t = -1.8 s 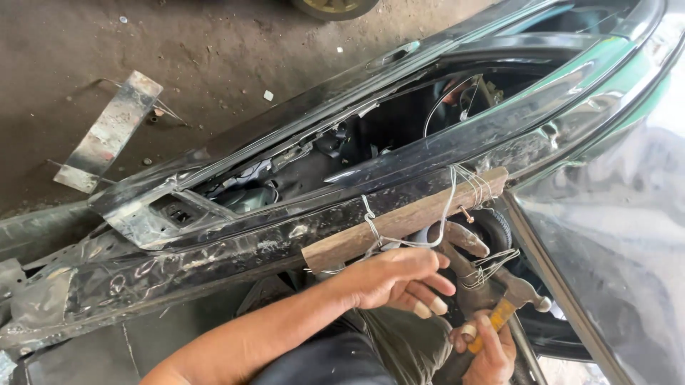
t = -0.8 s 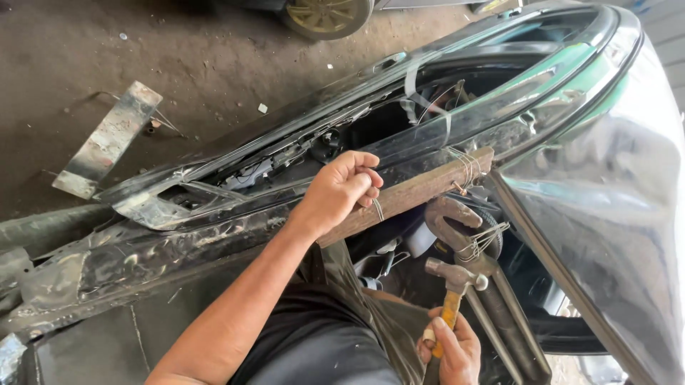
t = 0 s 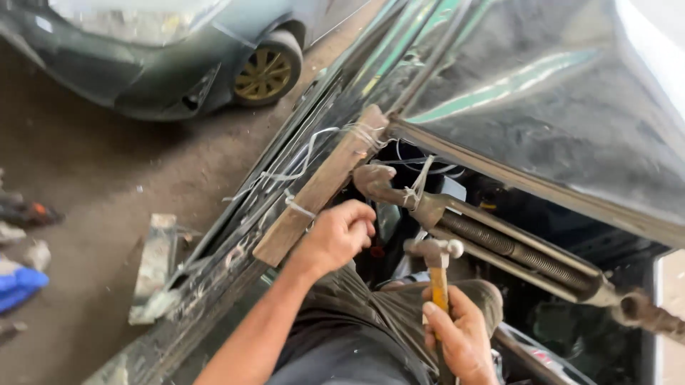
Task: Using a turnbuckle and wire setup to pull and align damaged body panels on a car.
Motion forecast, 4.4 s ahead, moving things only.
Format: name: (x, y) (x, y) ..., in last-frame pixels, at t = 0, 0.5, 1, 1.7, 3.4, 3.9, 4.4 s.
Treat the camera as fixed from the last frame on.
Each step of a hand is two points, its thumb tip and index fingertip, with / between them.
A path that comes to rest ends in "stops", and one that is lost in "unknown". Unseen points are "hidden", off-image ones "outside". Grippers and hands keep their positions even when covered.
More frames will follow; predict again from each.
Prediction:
ball-peen hammer with yellow handle: (439, 286) (456, 228) (459, 206) (588, 261) hidden hidden hidden
long white tie wire: (298, 174) (298, 174) (298, 174) (298, 174) (298, 174) (298, 174) (321, 159)
large steel turnbuckle: (512, 250) (517, 263) (509, 266) (498, 263) (509, 274) stops
left hand: (365, 224)/(373, 221) (435, 227)/(442, 225) (430, 239)/(438, 229) (429, 246)/(432, 241) (427, 250)/(431, 241) (420, 275)/(422, 268) (333, 183)/(315, 157)
right hand: (429, 306)/(424, 297) (447, 247)/(436, 242) (456, 228)/(446, 220) (480, 221)/(478, 213) unknown

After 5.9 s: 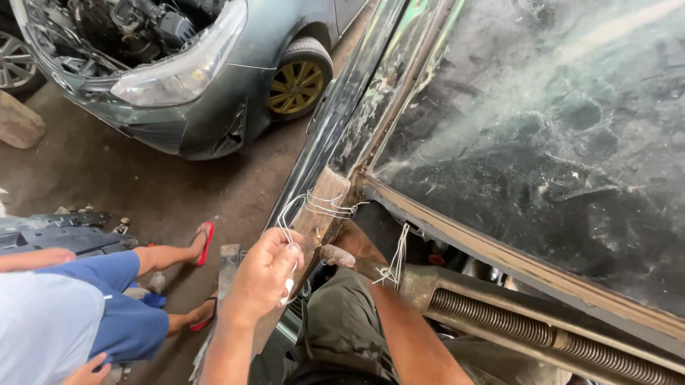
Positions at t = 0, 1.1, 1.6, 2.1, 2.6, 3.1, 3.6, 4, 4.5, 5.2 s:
long white tie wire: (290, 242) (311, 269) (346, 266) (343, 265) (342, 259) (336, 258) (336, 263) (346, 263) (351, 263) (342, 268)
large steel turnbuckle: (554, 338) (545, 331) (535, 332) (532, 334) (533, 334) (553, 352) (553, 352) (553, 352) (555, 352) (560, 360)
left hand: (295, 249)/(301, 243) (316, 307)/(325, 268) (385, 320)/(364, 281) (372, 318)/(358, 279) (364, 299)/(353, 289) (343, 286)/(328, 278) (343, 278)/(341, 257) (350, 275)/(354, 258) stops
right hand: (340, 229)/(318, 231) (355, 258)/(345, 259) (348, 274)/(346, 284) (349, 268)/(342, 261) (342, 277)/(341, 272) (362, 278)/(350, 281) (344, 298)/(343, 303) (345, 349)/(354, 325) (366, 296)/(400, 261) (387, 274)/(405, 276)

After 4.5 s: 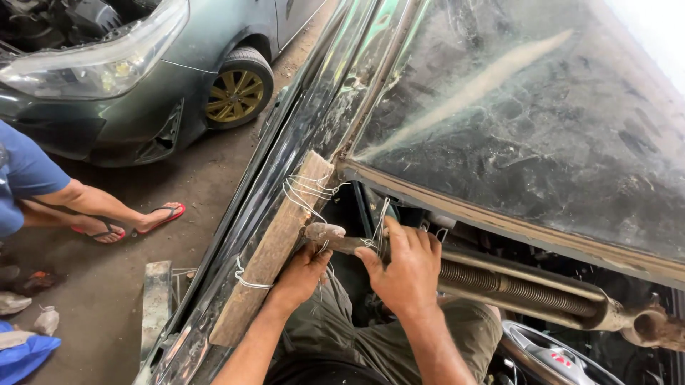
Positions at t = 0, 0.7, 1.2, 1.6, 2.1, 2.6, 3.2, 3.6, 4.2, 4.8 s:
long white tie wire: (323, 249) (321, 254) (318, 252) (311, 255) (305, 259) (314, 258) (326, 254) (334, 255) (338, 261) (338, 260)
left hand: (332, 249)/(335, 237) (334, 252)/(335, 240) (329, 254)/(330, 245) (320, 262)/(325, 260) (309, 267)/(319, 267) (300, 255)/(306, 275) (309, 258)/(322, 273) (319, 249)/(329, 265) (327, 249)/(341, 254) (325, 253)/(336, 251)
right hand: (359, 251)/(387, 218) (374, 232)/(390, 232) (369, 295)/(371, 290) (333, 274)/(326, 272) (338, 275)/(336, 267) (339, 264)/(332, 275) (351, 279)/(342, 280) (347, 286)/(341, 281) (337, 300)/(326, 276) (354, 292)/(339, 272)

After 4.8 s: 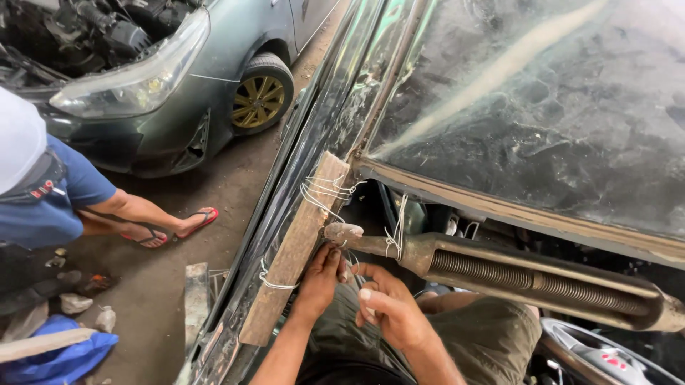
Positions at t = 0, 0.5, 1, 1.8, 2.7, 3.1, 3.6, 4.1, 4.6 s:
long white tie wire: (349, 260) (335, 262) (335, 258) (332, 261) (330, 258) (316, 255) (319, 252) (325, 254) (342, 250)
left hand: (338, 252)/(349, 250) (346, 252)/(346, 243) (346, 266)/(344, 247) (346, 259)/(338, 249) (339, 271)/(325, 271) (334, 264)/(331, 269) (331, 267)/(323, 276) (326, 270)/(326, 274) (328, 256)/(333, 260)
right hand: (363, 294)/(349, 272) (350, 326)/(326, 273) (334, 319)/(330, 272) (339, 272)/(333, 269) (339, 263)/(332, 272) (326, 269)/(321, 256) (328, 243)/(322, 239) (361, 239)/(360, 235) (371, 268)/(364, 269)

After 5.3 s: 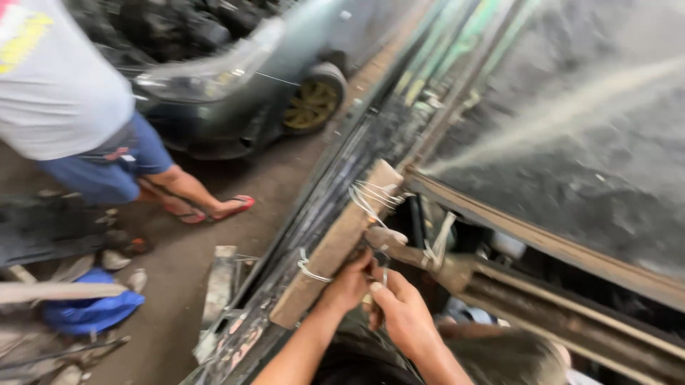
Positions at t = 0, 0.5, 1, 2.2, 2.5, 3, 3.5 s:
long white tie wire: (382, 263) (376, 264) (376, 268) (372, 251) (371, 254) (370, 255) (361, 252)
left hand: (367, 252)/(372, 266) (382, 273)/(363, 237) (390, 261)/(389, 251) (361, 252)/(379, 265) (362, 245)/(380, 253) (360, 250)/(377, 258) (359, 264)/(351, 240)
right hand: (374, 286)/(365, 278) (371, 295)/(371, 291) (379, 304)/(382, 287) (376, 257)/(369, 258) (371, 262)/(365, 263) (369, 271)/(364, 272) (366, 269)/(376, 250)

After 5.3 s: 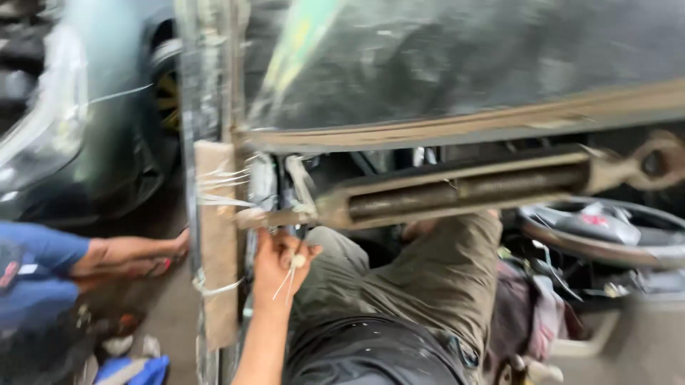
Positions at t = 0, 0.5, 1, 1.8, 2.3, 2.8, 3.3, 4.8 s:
long white tie wire: (286, 244) (262, 249) (272, 244) (274, 253) (274, 253) (273, 252) (277, 252) (278, 251)
orange-handled pliers: hidden hidden hidden (321, 266) (284, 304) (282, 298) (282, 292) (277, 293)
left hand: (254, 229)/(281, 249) (245, 244)/(275, 250) (258, 239)/(274, 238) (318, 279)/(303, 254) (279, 329)/(272, 316) (288, 314)/(278, 297) (293, 313)/(271, 291) (299, 309)/(290, 287)

